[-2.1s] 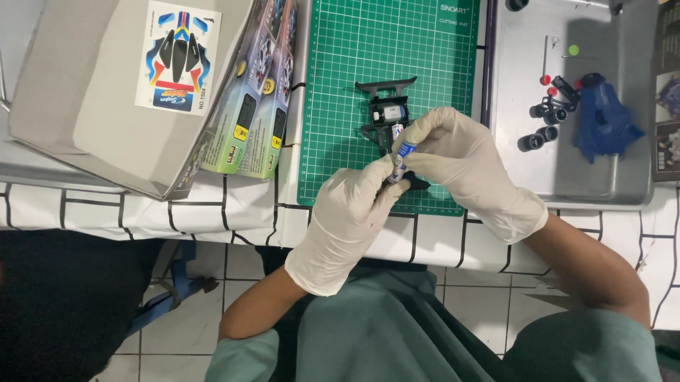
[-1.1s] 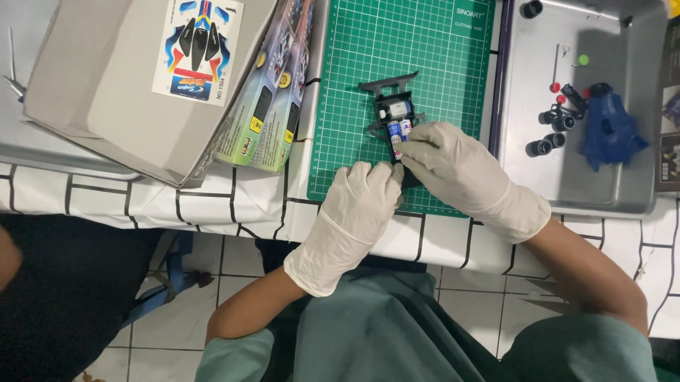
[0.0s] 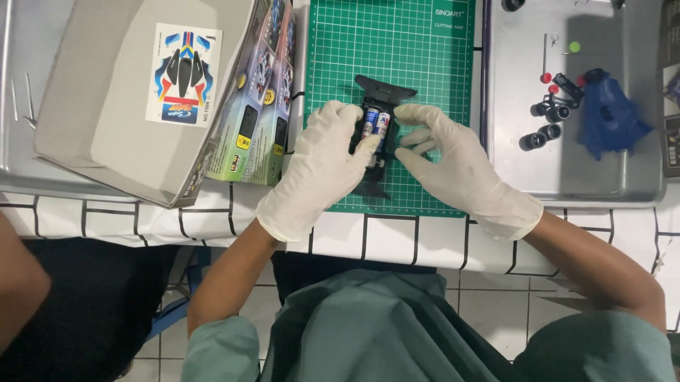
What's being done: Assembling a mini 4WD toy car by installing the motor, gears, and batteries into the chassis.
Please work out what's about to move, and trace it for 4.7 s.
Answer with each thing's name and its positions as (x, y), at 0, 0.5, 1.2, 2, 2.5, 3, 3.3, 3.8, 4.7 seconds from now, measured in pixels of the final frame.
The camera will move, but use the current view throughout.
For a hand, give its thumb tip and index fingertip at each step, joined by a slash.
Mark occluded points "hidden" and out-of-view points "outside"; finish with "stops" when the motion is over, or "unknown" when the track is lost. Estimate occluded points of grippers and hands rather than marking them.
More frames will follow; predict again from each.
black toy car chassis: (376, 136) (381, 150) (380, 153) (380, 153) (387, 150) stops
blue and white AA battery: (381, 126) (388, 147) (386, 151) (386, 151) (393, 142) (392, 141) (395, 139) (397, 138) hidden
blue and white AA battery: (370, 123) (375, 152) (374, 154) (373, 154) (381, 143) (381, 143) (379, 144) (382, 139) hidden
left hand: (378, 139)/(361, 119) (376, 139)/(369, 123) (363, 134)/(368, 131) (363, 130)/(369, 117) (376, 138)/(350, 85) (383, 156)/(384, 112) (382, 157)/(380, 119) (400, 150)/(398, 112) (26, 125)/(31, 119)
right hand: (402, 155)/(397, 108) (391, 153)/(390, 120) (393, 159)/(383, 129) (393, 158)/(386, 129) (401, 151)/(394, 114) (394, 163)/(393, 116) (392, 163)/(392, 114) (399, 152)/(397, 123) (411, 128)/(404, 109)

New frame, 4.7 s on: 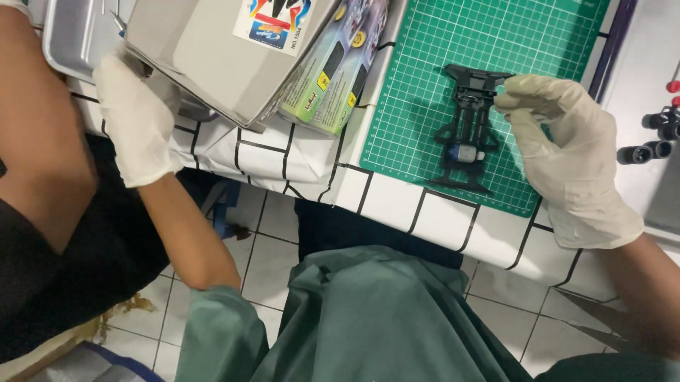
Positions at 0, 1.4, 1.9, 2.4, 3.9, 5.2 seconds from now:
black toy car chassis: (469, 129) (493, 117) (473, 121) (489, 107) stops
black toy wheel: (671, 129) (671, 129) (671, 129) hidden (678, 138) outside
small black plastic piece: (652, 121) (652, 121) (652, 121) (665, 116) (591, 112) (591, 112)
left hand: (118, 24)/(123, 19) (483, 93)/(480, 77) (464, 89)/(475, 85) (488, 69)/(493, 81) (490, 80)/(501, 72) (489, 79)/(496, 70)
right hand: (514, 112)/(515, 89) (513, 123)/(526, 77) (529, 116)/(536, 84) (674, 125)/(678, 103) outside outside

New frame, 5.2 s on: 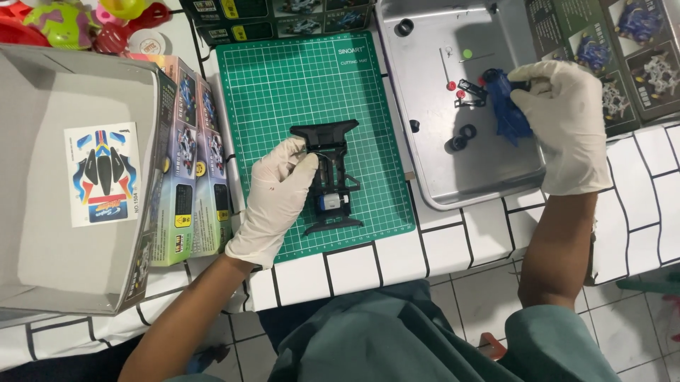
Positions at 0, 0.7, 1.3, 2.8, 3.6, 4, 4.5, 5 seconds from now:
black toy car chassis: (329, 176) (331, 179) (329, 181) (328, 187) (321, 189) stops
black toy wheel: (520, 86) (462, 119) (462, 119) (462, 119) (380, 199) (328, 204) (332, 214) (331, 220)
thin metal axle: (481, 56) (481, 56) (478, 58) hidden (402, 197) (355, 208) (347, 220) (346, 223)
left hand: (314, 156)/(317, 145) (315, 157)/(319, 153) (314, 157)/(317, 145) (313, 167)/(310, 167) (370, 221)/(370, 201) (338, 210)/(344, 187) (350, 223)/(343, 191) (351, 230)/(340, 200)
right hand: (516, 99)/(508, 83) (506, 99)/(482, 96) (481, 63)/(473, 57) (500, 93)/(477, 101) (389, 207)/(383, 185) (378, 201)/(363, 196) (374, 217)/(355, 209) (369, 221)/(352, 207)

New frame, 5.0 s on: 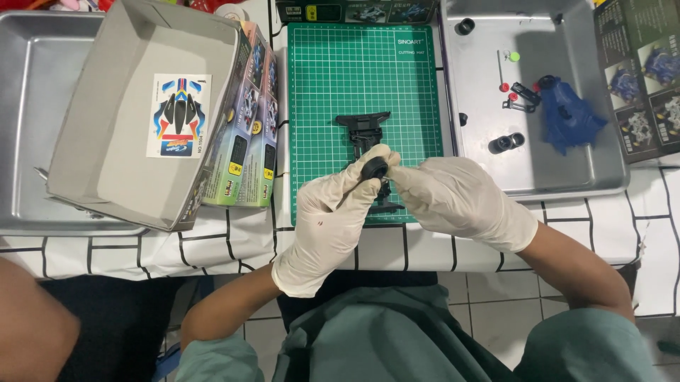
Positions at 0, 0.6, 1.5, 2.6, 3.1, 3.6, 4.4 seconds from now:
black toy car chassis: (367, 144) (367, 144) (367, 144) (371, 159) (374, 143) stops
black toy wheel: (374, 169) (376, 170) (388, 169) (444, 144) hidden hidden hidden
thin metal axle: (387, 177) hidden hidden hidden (397, 173) (397, 172) (398, 155)
left hand: (392, 180)/(387, 147) (394, 181)/(388, 150) (386, 179)/(386, 149) (363, 172)/(376, 162) (379, 163)/(378, 126) (382, 165)/(375, 127) (391, 167)/(376, 124)
right hand: (407, 184)/(394, 166) (397, 190)/(388, 167) (405, 172)/(390, 178) (446, 146)/(440, 137) (409, 204)/(403, 198) (404, 201)/(400, 191) (401, 182)/(404, 176)

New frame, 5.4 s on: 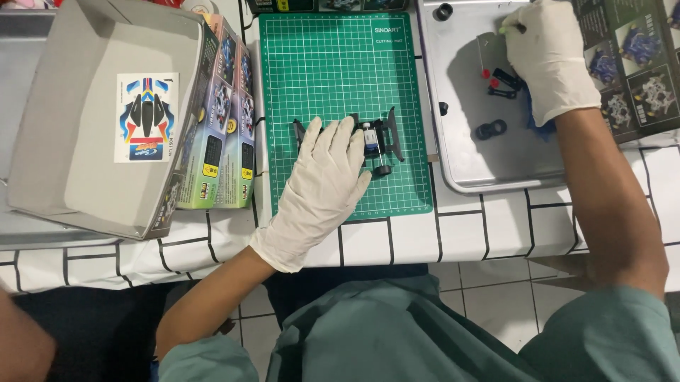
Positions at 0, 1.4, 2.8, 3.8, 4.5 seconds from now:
small green gear: (503, 30) (376, 123) hidden hidden (381, 131)
left hand: (371, 171)/(358, 130) (374, 168)/(357, 126) (368, 152)/(364, 139) (376, 178)/(370, 131) (381, 190)/(370, 117)
right hand: (514, 30)/(504, 27) (389, 130)/(379, 125) (392, 180)/(392, 168) (381, 180)/(403, 183) (401, 172)/(420, 172)

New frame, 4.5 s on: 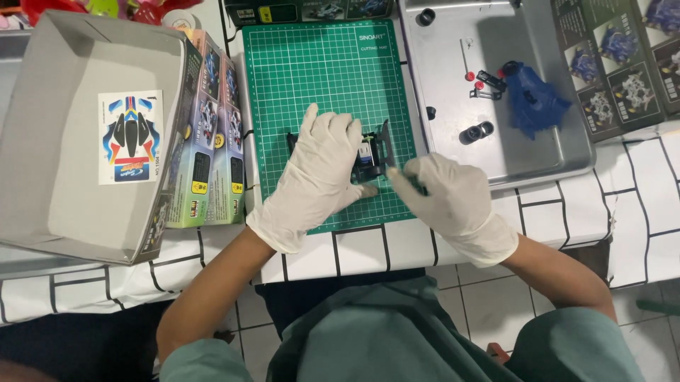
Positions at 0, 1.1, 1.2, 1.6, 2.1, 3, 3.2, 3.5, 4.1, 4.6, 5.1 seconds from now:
black toy car chassis: (351, 152) (356, 166) (355, 167) (348, 168) (350, 169) (347, 167) (348, 167) (347, 169) (347, 171) (348, 173) (350, 166)
black toy wheel: (369, 176) (361, 190) (360, 190) (358, 193) (359, 194) stops
thin metal axle: (373, 155) (374, 172) (373, 174) (371, 170) stops
small green gear: (371, 137) (378, 161) (377, 161) (375, 159) (375, 162) (371, 158) (371, 157) (374, 158) (372, 160) (374, 162) (374, 155)
black toy wheel: (470, 135) (438, 114) (410, 134) (382, 144) (380, 146) (375, 144) (373, 143) (374, 147) (373, 151) (375, 152) (376, 145)
left hand: (374, 195)/(359, 123) (357, 189)/(370, 132) (357, 191)/(373, 133) (354, 192)/(372, 134) (355, 193)/(370, 135) (348, 198)/(358, 128) (343, 194)/(356, 132) (346, 196)/(357, 142) (345, 195)/(356, 144) (347, 197)/(359, 146) (347, 192)/(359, 138)
right hand: (393, 176)/(411, 176) (443, 130)/(440, 110) (414, 146)/(409, 127) (387, 154)/(383, 136) (387, 156)/(379, 137) (371, 198)/(368, 136) (366, 205)/(364, 132) (369, 200)/(363, 132) (372, 202)/(365, 136) (370, 203)/(364, 137) (368, 204)/(369, 126)

